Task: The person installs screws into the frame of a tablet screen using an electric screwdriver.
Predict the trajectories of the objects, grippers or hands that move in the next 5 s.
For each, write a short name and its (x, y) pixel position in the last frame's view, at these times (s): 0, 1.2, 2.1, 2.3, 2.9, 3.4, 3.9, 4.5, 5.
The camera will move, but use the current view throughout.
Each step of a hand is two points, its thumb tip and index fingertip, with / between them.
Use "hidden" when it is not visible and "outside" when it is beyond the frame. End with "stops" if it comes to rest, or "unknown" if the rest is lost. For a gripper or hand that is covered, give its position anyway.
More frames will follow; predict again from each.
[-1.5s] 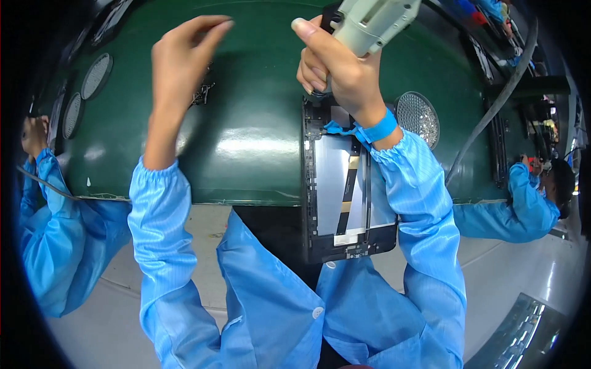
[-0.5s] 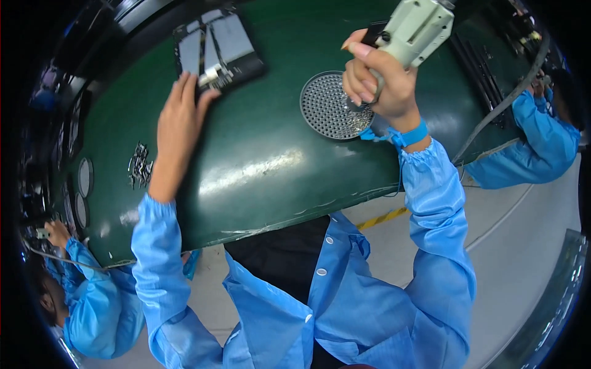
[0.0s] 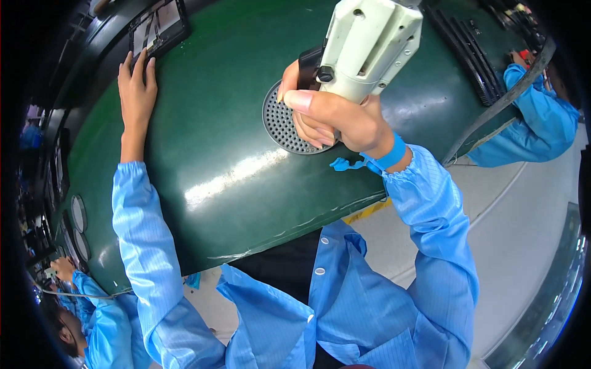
pale green electric screwdriver: (368, 54) (361, 59) outside (326, 5) (339, 0) (349, 8) outside (476, 14) (512, 11)
black-framed tablet screen: (159, 28) (78, 103) stops
left hand: (153, 60)/(148, 48) (144, 137)/(144, 127) (117, 196)/(115, 191) (117, 191)/(115, 185) (101, 204)/(98, 197) (139, 185)/(111, 173) (146, 170)/(120, 157) (144, 174)/(126, 164) (143, 178)/(128, 167)
right hand: (289, 101)/(288, 97) (291, 100)/(272, 93) (268, 32)/(251, 32) (267, 39)/(251, 35) (263, 46)/(251, 39) (274, 54)/(266, 43) outside outside outside

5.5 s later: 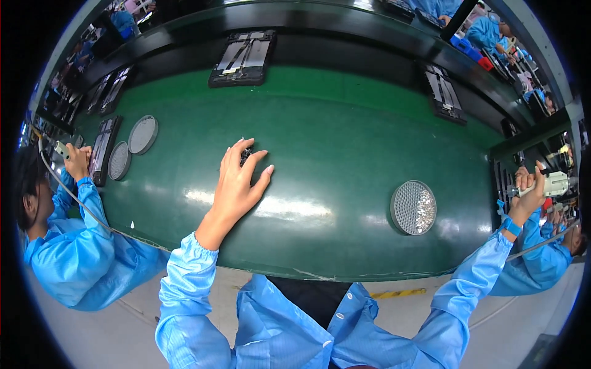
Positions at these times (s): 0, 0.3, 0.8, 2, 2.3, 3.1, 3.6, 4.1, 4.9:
pale green electric screwdriver: (550, 185) (532, 167) (466, 166) (459, 173) (479, 164) (482, 170) stops
black-framed tablet screen: (444, 92) (444, 92) (444, 92) (428, 89) (411, 71) (354, 214) stops
small metal bracket: hidden hidden hidden hidden hidden hidden (235, 158) (334, 143) (335, 146)
left hand: (269, 171)/(265, 154) (266, 167)/(262, 151) (261, 168)/(262, 159) (429, 85)/(414, 82) (402, 54)/(392, 61) (244, 186)/(236, 180) (234, 152)/(232, 146) (331, 143)/(329, 140) (334, 146)/(333, 146)
right hand: (537, 170)/(536, 160) (512, 151)/(514, 150) (443, 161)/(442, 154) (437, 164)/(440, 157) (452, 158)/(450, 151) (460, 162)/(454, 151) (457, 164)/(453, 154) stops

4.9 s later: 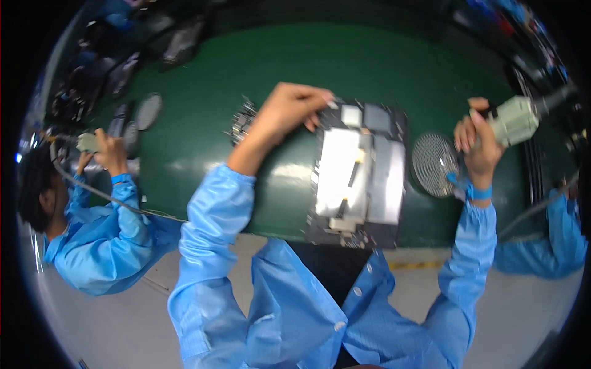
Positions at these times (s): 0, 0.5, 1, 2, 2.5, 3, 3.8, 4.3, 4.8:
pale green electric screwdriver: (510, 123) (462, 72) (375, 45) (360, 46) (351, 45) (350, 34) (493, 73) (507, 112) (503, 122)
black-framed tablet screen: (358, 175) (382, 185) (382, 185) (386, 184) (391, 188) (390, 186) (352, 117) (314, 16) (288, 26)
small metal bracket: (334, 100) (348, 119) (339, 116) (337, 116) (338, 116) hidden hidden hidden hidden
left hand: (332, 99)/(332, 100) (341, 116)/(344, 121) (334, 115)/(340, 119) (334, 113)/(340, 115) (334, 115)/(339, 120) (329, 112)/(335, 119) (340, 171)/(338, 133) (323, 34)/(318, 23) (337, 96)/(341, 85)
right hand: (476, 114)/(471, 101) (425, 76)/(417, 73) (330, 58)/(325, 60) (332, 48)/(314, 57) (317, 51)/(322, 69) (310, 48)/(319, 69) (459, 65)/(449, 59) (473, 108)/(467, 100) (465, 122)/(456, 116)

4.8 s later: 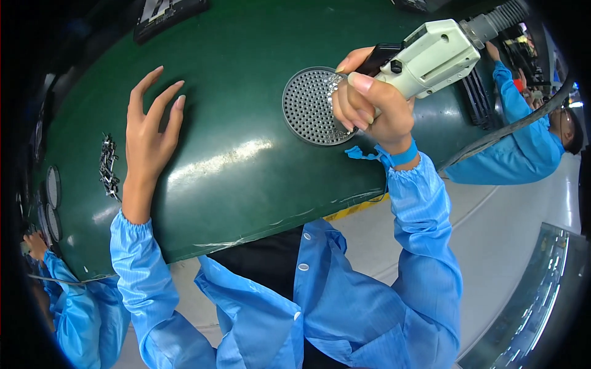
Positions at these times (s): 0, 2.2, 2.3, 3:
pale green electric screwdriver: (428, 63) (468, 35) (458, 31) (400, 15)
left hand: (180, 99)/(181, 83) (192, 107)/(190, 94) stops
right hand: (356, 76)/(338, 69) (430, 20)/(423, 7) (414, 19)/(407, 7) (335, 24)/(328, 22)

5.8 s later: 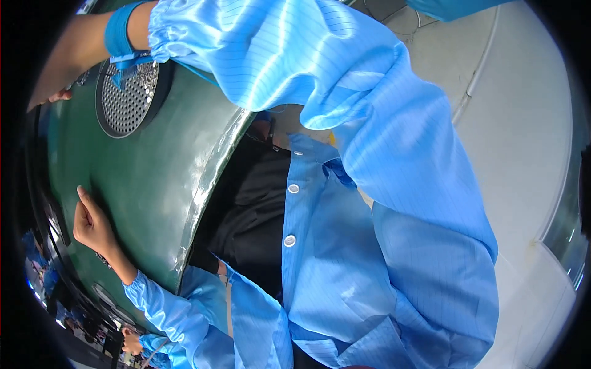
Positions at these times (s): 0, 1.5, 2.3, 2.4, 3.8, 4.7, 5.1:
black-framed tablet screen: hidden hidden hidden hidden (82, 243) (124, 232) (124, 232)
small metal bracket: hidden hidden hidden hidden hidden (76, 275) (78, 230)
left hand: (83, 187)/(94, 214) (92, 198)/(105, 225) (89, 193)/(95, 209) (89, 193)/(96, 210) (97, 266)/(98, 252) (79, 274)/(79, 270) (78, 234)/(78, 228)

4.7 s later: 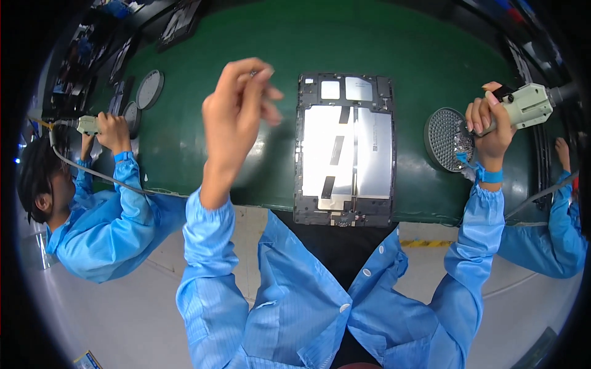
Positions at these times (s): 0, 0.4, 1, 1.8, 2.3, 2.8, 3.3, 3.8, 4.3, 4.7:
pale green electric screwdriver: (522, 108) (520, 110) (522, 112) (484, 93) (494, 137) (492, 136) (489, 137) (482, 122) (470, 140) (475, 127)
black-framed tablet screen: (345, 150) (345, 150) (345, 150) (397, 212) (399, 229) (400, 225) (398, 227) (401, 227) (405, 228) (411, 225)
small metal bracket: (256, 73) (291, 68) (309, 80) (375, 129) (394, 143) (399, 142) (398, 143) hidden hidden hidden
left hand: (263, 80)/(264, 79) (289, 70)/(288, 66) (301, 81)/(302, 75) (372, 131)/(373, 129) (390, 144)/(393, 138) (394, 144)/(396, 138) (393, 144)/(398, 138) (389, 142)/(390, 146) (386, 141)/(390, 145) (385, 142)/(387, 140)
right hand: (493, 96)/(484, 83) (488, 99)/(482, 89) (492, 100)/(483, 88) (413, 83)/(404, 74) (443, 109)/(424, 99) (449, 106)/(425, 97) (448, 108)/(423, 96) (435, 96)/(408, 116) (526, 179)/(403, 109) (535, 155)/(392, 78)

